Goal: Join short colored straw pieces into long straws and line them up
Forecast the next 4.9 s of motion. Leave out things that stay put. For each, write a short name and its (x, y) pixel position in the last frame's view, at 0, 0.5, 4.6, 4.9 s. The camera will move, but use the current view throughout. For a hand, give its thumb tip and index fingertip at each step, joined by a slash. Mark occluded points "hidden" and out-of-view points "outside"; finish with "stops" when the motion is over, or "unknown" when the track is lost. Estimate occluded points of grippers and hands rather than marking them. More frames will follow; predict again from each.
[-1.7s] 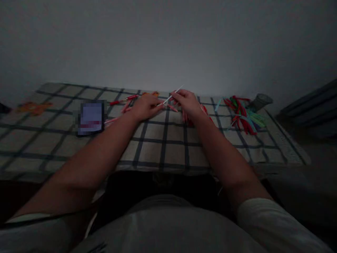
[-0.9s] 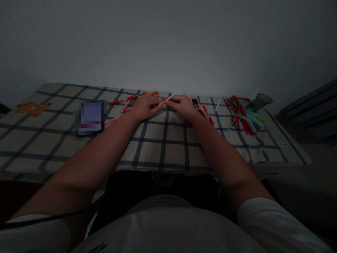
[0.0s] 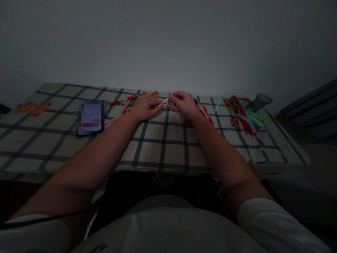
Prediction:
pink straw-like tube: (160, 105) (159, 105) (153, 99) (155, 100)
short pink straw piece: (173, 108) (173, 108) (173, 100) (171, 101)
left hand: (164, 106)/(161, 109) (164, 107)/(165, 100) (153, 100)/(155, 97) (155, 101)/(157, 99)
right hand: (162, 94)/(168, 99) (163, 93)/(169, 100) (175, 99)/(174, 100) (172, 99)/(171, 101)

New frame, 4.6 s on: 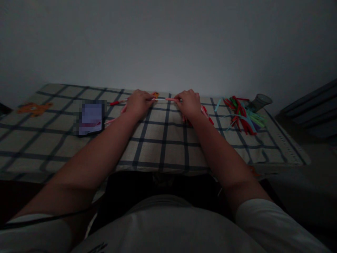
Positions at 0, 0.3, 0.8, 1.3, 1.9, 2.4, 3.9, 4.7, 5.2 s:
pink straw-like tube: (153, 100) (155, 101) (160, 102) (162, 104) stops
left hand: (153, 100)/(155, 98) (155, 101)/(157, 100) (157, 104)/(159, 102) (161, 105)/(162, 103) (161, 105)/(161, 106) (161, 105)/(161, 108) (160, 105)/(163, 103) (161, 104)/(165, 101) (162, 105)/(165, 104)
right hand: (175, 99)/(174, 101) (172, 100)/(171, 102) (169, 102)/(168, 102) (170, 101)/(168, 103) (169, 102)/(167, 104) (169, 102)/(167, 103) (170, 102)/(168, 106) (169, 101)/(168, 103) (168, 100)/(169, 106)

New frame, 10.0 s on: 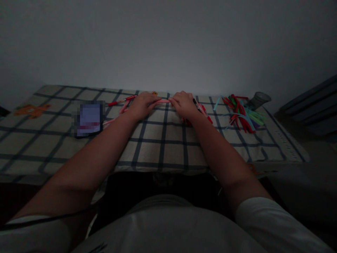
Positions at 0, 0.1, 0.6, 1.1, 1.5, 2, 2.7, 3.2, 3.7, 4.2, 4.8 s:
short pink straw piece: (169, 100) (169, 100) (169, 101) (169, 100) (169, 101) (169, 102) (170, 103) (169, 103) (170, 104) (170, 104) (170, 93)
right hand: (167, 98)/(169, 105) (167, 97)/(169, 102) (166, 99)/(168, 104) (165, 97)/(168, 101) (163, 98)/(168, 103) (165, 101)/(168, 107) (165, 100)/(167, 104) (165, 102)/(168, 107) (166, 103)/(168, 105) (167, 103)/(168, 105) (167, 101)/(163, 93)

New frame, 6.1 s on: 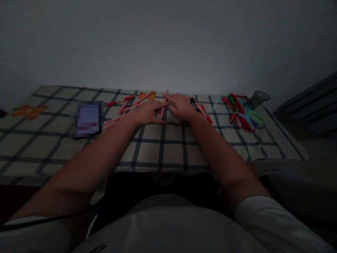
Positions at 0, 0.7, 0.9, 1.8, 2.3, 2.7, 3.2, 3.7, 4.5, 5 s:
pink straw-like tube: (164, 105) (172, 100) (180, 96) (173, 109) (173, 113) (173, 107) (182, 106) (181, 109) hidden hidden
short pink straw piece: (166, 95) (173, 87) (182, 84) (175, 102) (174, 101) (172, 101) (182, 98) hidden hidden hidden
left hand: (166, 124)/(170, 104) (166, 123)/(171, 102) (166, 119)/(169, 101) (161, 112)/(163, 105) (161, 114)/(164, 112) (161, 114)/(163, 113) (161, 114)/(163, 113) (161, 114)/(162, 113) (157, 107)/(160, 105) (147, 102)/(144, 96)
right hand: (167, 105)/(161, 96) (171, 99)/(166, 96) (179, 91)/(173, 91) (178, 103)/(176, 103) (170, 110)/(172, 111) (175, 109)/(174, 108) (180, 105)/(180, 105) (181, 108)/(180, 108) (175, 103)/(175, 105) (162, 102)/(162, 103)

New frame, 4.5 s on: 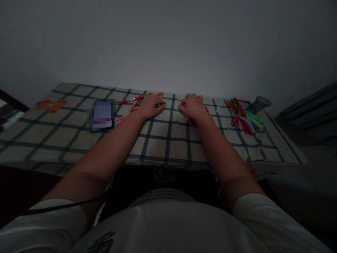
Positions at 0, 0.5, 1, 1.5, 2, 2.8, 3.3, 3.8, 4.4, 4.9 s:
long pink straw-like tube: (154, 98) (154, 98) (155, 99) (156, 100) (157, 100) (167, 100) stops
left hand: (164, 107)/(166, 105) (154, 102)/(152, 96) (154, 103)/(151, 101) (152, 101)/(150, 101) (152, 102)/(150, 100) (161, 103)/(162, 99) (161, 103)/(161, 102) (161, 103)/(161, 102) stops
right hand: (181, 104)/(181, 106) (169, 103)/(169, 103) (170, 105)/(170, 107) (169, 105)/(169, 107) (170, 106)/(170, 108) (171, 100)/(169, 101) (169, 101)/(169, 104) stops

